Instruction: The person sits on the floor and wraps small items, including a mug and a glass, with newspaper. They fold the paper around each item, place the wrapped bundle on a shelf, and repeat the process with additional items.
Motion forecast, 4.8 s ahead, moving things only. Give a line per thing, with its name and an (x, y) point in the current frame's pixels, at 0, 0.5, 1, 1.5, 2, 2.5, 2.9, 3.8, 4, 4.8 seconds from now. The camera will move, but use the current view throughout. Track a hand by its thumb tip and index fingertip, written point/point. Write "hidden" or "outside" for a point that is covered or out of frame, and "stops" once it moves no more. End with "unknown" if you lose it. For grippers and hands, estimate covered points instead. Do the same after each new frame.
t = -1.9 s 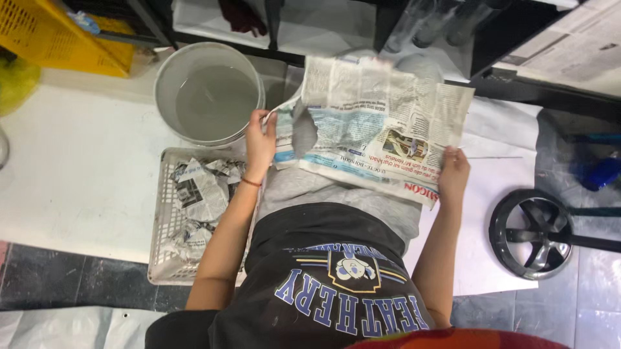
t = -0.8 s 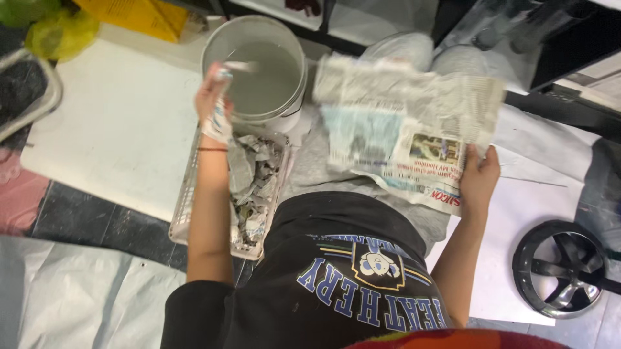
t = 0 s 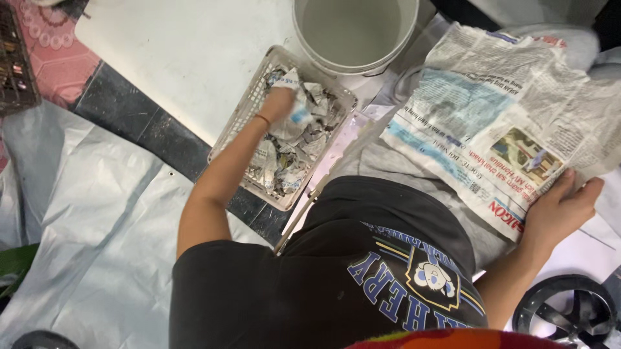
newspaper sheet with red SAIGON masthead: (505, 126) (477, 124) (487, 117) (511, 117) (526, 131) (522, 124) (523, 124) (518, 127) (518, 126) (558, 159)
small torn newspaper scrap: (294, 109) (329, 104) (346, 101) hidden hidden hidden hidden hidden hidden hidden
left hand: (296, 97)/(294, 98) (334, 112)/(333, 102) (338, 93)/(341, 83) (435, 96)/(423, 46) (460, 101)/(469, 78) (454, 96)/(461, 71) (455, 97)/(463, 68) (458, 104)/(470, 69) (457, 104)/(466, 67) (587, 104)/outside
right hand: (567, 184)/(570, 188) (546, 155)/(558, 157) (559, 160)/(572, 160) (592, 162)/(581, 167) (582, 191)/(584, 190) (581, 187)/(582, 172) (579, 187)/(580, 172) (575, 192)/(577, 176) (573, 192)/(575, 176) outside

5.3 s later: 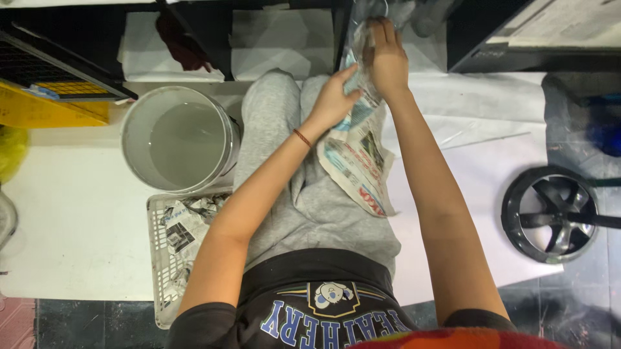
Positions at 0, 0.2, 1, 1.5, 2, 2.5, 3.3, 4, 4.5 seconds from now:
newspaper sheet with red SAIGON masthead: (357, 136) (364, 128) (342, 136) (327, 129) (337, 123) (339, 119) (353, 134) (351, 129) (353, 128)
clear drinking glass: (365, 21) (372, 16) (398, 59) (323, 144) (312, 141) (317, 143) (327, 144) (342, 144) (342, 140)
left hand: (360, 90)/(356, 63) (359, 95)/(352, 70) (329, 138)/(313, 96) (288, 135)/(283, 107) (282, 133)/(283, 113) (308, 142)/(279, 113) (320, 144)/(302, 109) (324, 144)/(317, 122) (335, 147)/(335, 136)
right hand: (374, 52)/(372, 22) (375, 48)/(374, 20) (390, 81)/(397, 78) (322, 111)/(339, 120) (316, 111)/(328, 119) (313, 113)/(320, 106) (328, 152)/(342, 134) (334, 158)/(349, 130) (344, 159)/(361, 135)

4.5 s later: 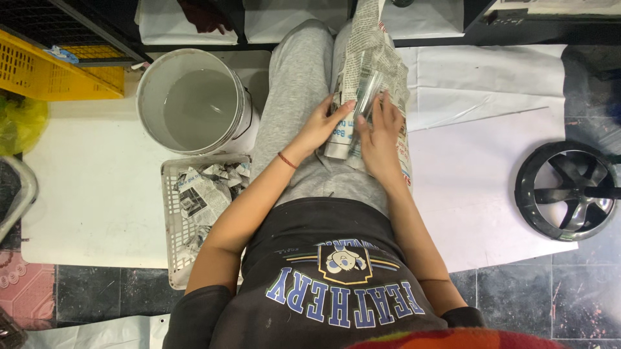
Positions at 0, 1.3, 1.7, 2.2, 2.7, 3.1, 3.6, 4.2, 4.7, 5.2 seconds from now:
newspaper sheet with red SAIGON masthead: (371, 87) (395, 122) (389, 115) (393, 111) (395, 105) (395, 106) (390, 99) (346, 141) (343, 116) (345, 118)
clear drinking glass: (357, 105) (376, 106) (370, 104) (374, 102) (380, 105) (377, 112) (360, 130) (344, 146) (341, 134) (345, 126)
left hand: (352, 106)/(351, 98) (373, 128)/(373, 85) (354, 128)/(349, 87) (348, 123)/(346, 83) (358, 129)/(361, 88) (355, 139)/(363, 89) (371, 148)/(363, 98) (361, 151)/(351, 111) (357, 145)/(354, 119) (363, 144)/(353, 113)
right hand: (360, 120)/(378, 96) (380, 125)/(374, 81) (390, 125)/(389, 80) (390, 126)/(395, 77) (396, 125)/(389, 78) (395, 122)/(385, 80) (388, 111)/(370, 101) (372, 148)/(380, 136) (349, 163)/(351, 140) (343, 127)/(345, 107)

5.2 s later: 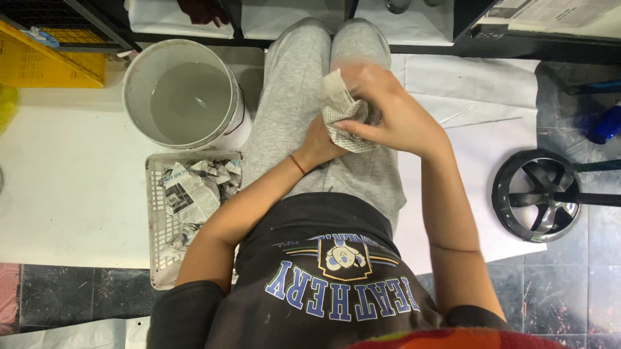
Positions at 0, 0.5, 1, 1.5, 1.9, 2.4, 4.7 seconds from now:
newspaper sheet with red SAIGON masthead: (347, 116) (348, 119) (354, 120) (352, 119) (339, 103) (341, 98) hidden
clear drinking glass: (344, 126) (345, 122) (352, 122) (351, 121) (341, 106) (343, 101) hidden
left hand: (361, 144)/(353, 114) (358, 143)/(333, 98) (358, 144)/(340, 101) (357, 144)/(344, 100) (355, 129)/(329, 88) (356, 125)/(329, 87) unknown
right hand: (350, 121)/(353, 103) (360, 141)/(360, 128) (364, 122)/(369, 107) (359, 128)/(360, 119) (336, 132)/(343, 114) (329, 124)/(338, 110) (287, 24)/(287, 13)

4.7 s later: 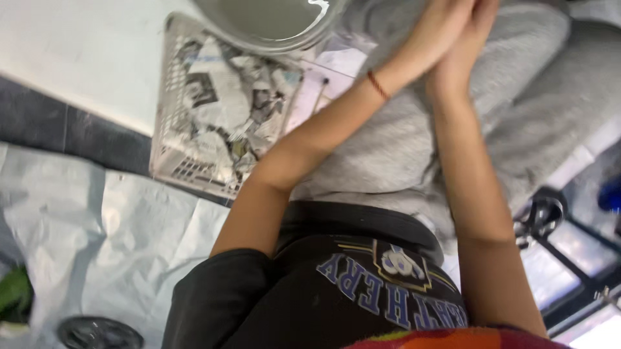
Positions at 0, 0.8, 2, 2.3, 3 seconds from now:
newspaper sheet with blue headline: (215, 92) (241, 92) (484, 120) (465, 129) (449, 120)
right hand: outside (269, 149)/(262, 138) (538, 182)/(529, 155) (501, 199)/(567, 199) (538, 218)/(538, 223)

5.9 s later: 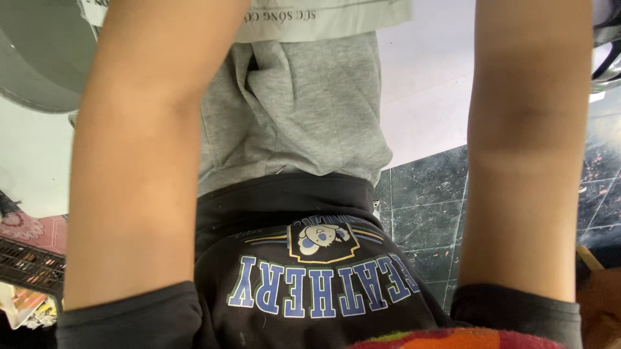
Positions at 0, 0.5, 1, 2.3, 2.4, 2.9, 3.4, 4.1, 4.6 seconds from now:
newspaper sheet with blue headline: hidden hidden hidden (226, 45) (227, 43) (223, 78) (228, 65) (234, 54) (247, 48)
tall clear ribbed glass: hidden hidden (458, 53) (350, 59) (358, 48) (351, 97) (357, 119) (358, 112) (362, 102)

